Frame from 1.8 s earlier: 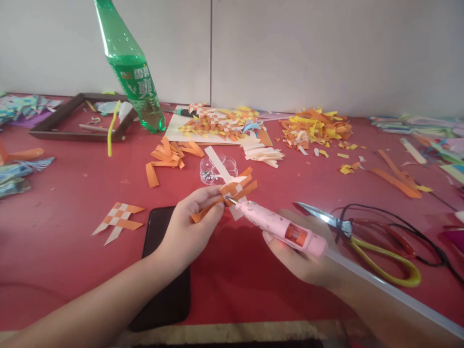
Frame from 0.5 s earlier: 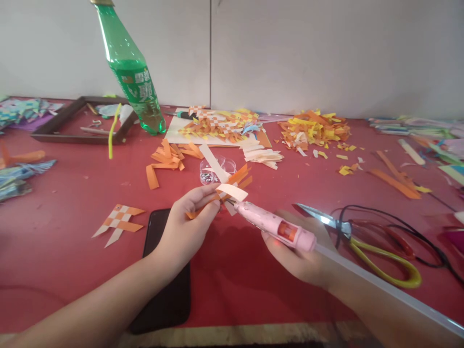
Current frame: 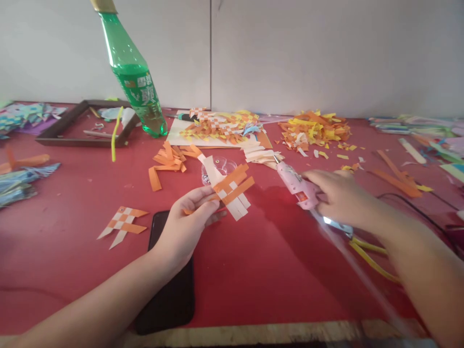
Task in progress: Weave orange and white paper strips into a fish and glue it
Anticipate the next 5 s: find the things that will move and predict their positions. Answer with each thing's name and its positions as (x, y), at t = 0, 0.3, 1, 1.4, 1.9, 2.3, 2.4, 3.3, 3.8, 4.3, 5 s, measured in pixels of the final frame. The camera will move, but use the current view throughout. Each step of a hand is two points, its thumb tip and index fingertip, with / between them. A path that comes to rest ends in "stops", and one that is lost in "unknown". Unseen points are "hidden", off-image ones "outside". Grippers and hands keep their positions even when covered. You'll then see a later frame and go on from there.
orange and white paper strip weave: (229, 189) (235, 197) (248, 227) (247, 228) (245, 227) (240, 218) (240, 221) (242, 222) (245, 226) (245, 231) (244, 221)
left hand: (221, 196)/(222, 190) (228, 199)/(231, 197) (239, 219)/(249, 213) (237, 214)/(246, 207) (237, 213)/(244, 211) (241, 225)/(233, 198) (241, 235)/(236, 195) (239, 215)/(229, 198) (246, 223)/(239, 204) (246, 223)/(246, 230) (238, 209)/(243, 209)
right hand: (305, 190)/(298, 185) (314, 176)/(292, 178) (254, 216)/(244, 217) (254, 225)/(239, 223) (258, 230)/(239, 224) (260, 225)/(242, 213) (253, 221)/(244, 209) (252, 218)/(251, 220) (253, 218)/(253, 221) (252, 222)/(252, 225) (256, 200)/(250, 206)

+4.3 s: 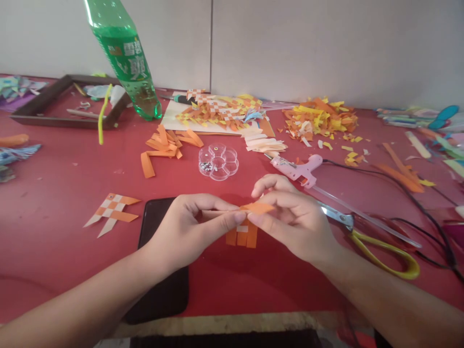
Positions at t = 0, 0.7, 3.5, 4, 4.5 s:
orange and white paper strip weave: (244, 222) (242, 212) (238, 198) (238, 196) (240, 204)
pink hot glue gun: (297, 170) (297, 170) hidden (301, 214) (273, 193)
left hand: (245, 214)/(245, 221) (237, 199)/(242, 199) (228, 195)/(232, 191) (229, 194)/(232, 191) (229, 193)/(234, 199)
right hand: (251, 212)/(251, 216) (256, 189)/(250, 196) unknown

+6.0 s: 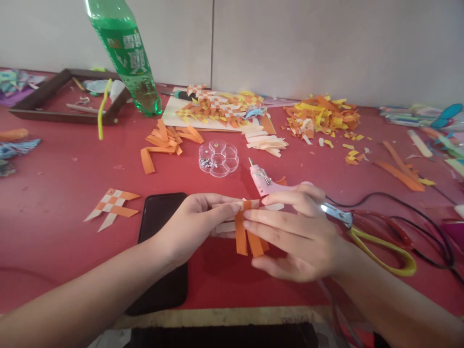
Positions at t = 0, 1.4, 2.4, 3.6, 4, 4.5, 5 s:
orange and white paper strip weave: (245, 220) (251, 232) (250, 229) (250, 232) (248, 238) (255, 214) (243, 205)
left hand: (243, 203)/(253, 201) (257, 222)/(248, 230) (256, 219)/(253, 222) (257, 227)/(251, 224) (255, 225)/(250, 232) (253, 210)/(249, 198) (239, 198)/(234, 197)
right hand: (258, 257)/(248, 229) (266, 219)/(265, 213) (267, 211)/(262, 222) (263, 219)/(260, 225) (262, 222)/(262, 235) (272, 208)/(272, 218) (289, 217)/(272, 216)

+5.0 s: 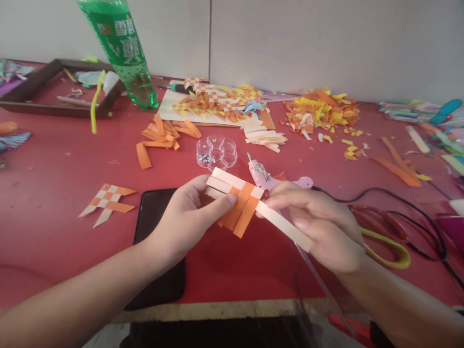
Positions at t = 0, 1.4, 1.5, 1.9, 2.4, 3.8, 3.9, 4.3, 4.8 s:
orange and white paper strip weave: (241, 200) (250, 204) (251, 203) (249, 203) (248, 207) (244, 206) (245, 207) (246, 209) (246, 213)
left hand: (237, 193)/(232, 192) (247, 210)/(243, 189) (248, 212)/(244, 188) (251, 213)/(241, 191) (254, 217)/(250, 207) (237, 212)/(240, 189) (236, 214)/(240, 189) (235, 216)/(243, 192) (240, 223)/(247, 192)
right hand: (287, 211)/(270, 210) (269, 201)/(273, 200) (270, 200)/(274, 198) (268, 203)/(271, 200) (265, 211)/(266, 208) (251, 220)/(249, 221) (247, 225)/(249, 217) (250, 220)/(248, 221) (255, 215)/(251, 221)

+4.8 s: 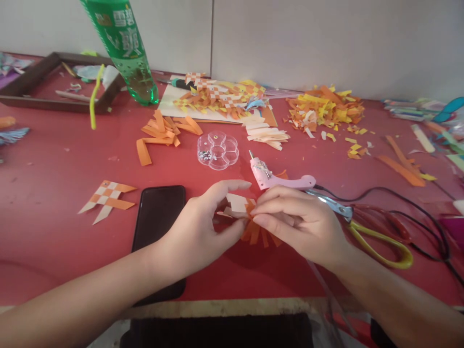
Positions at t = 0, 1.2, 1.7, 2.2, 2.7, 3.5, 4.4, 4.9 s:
orange and white paper strip weave: (247, 212) (247, 214) (256, 222) (256, 223) (254, 222) (248, 226) (241, 214) (244, 206)
left hand: (241, 222)/(248, 190) (241, 217)/(246, 202) (250, 221)/(252, 210) (255, 232)/(255, 201) (251, 224)/(256, 202) (250, 215)/(255, 189) (249, 208)/(245, 190) (243, 197)/(238, 192)
right hand: (257, 214)/(252, 220) (257, 219)/(250, 212) (266, 216)/(257, 217) (264, 217)/(267, 221) (264, 219)/(264, 209) (265, 223)/(267, 217) (254, 220)/(250, 210) (254, 222)/(265, 214)

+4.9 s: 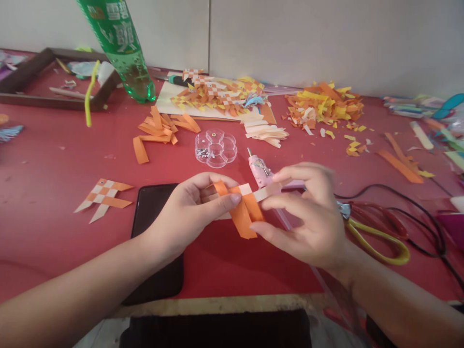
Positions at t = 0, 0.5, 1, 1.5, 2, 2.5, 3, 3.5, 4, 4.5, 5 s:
orange and white paper strip weave: (241, 204) (243, 200) (243, 204) (248, 215) (250, 214) (247, 217) (242, 204) (227, 173) (223, 165) (227, 172) (227, 174)
pink hot glue gun: (269, 178) (269, 178) (269, 178) (269, 178) (269, 178) (269, 178) (269, 178) (274, 182) (277, 188) (281, 197) (286, 207)
left hand: (240, 194)/(235, 190) (243, 195)/(223, 196) (244, 201)/(233, 196) (247, 213)/(242, 202) (253, 216)/(246, 201) (256, 228)/(242, 223) (239, 189)/(235, 194) (216, 166)/(210, 169) (216, 167)/(210, 166) (222, 173)/(221, 169) (223, 176)/(223, 170)
right hand: (252, 219)/(263, 212) (265, 200)/(259, 200) (271, 213)/(258, 211) (261, 207)/(256, 202) (257, 213)/(262, 193) (258, 215)/(268, 209) (279, 193)/(279, 171) (294, 190)/(279, 173) unknown

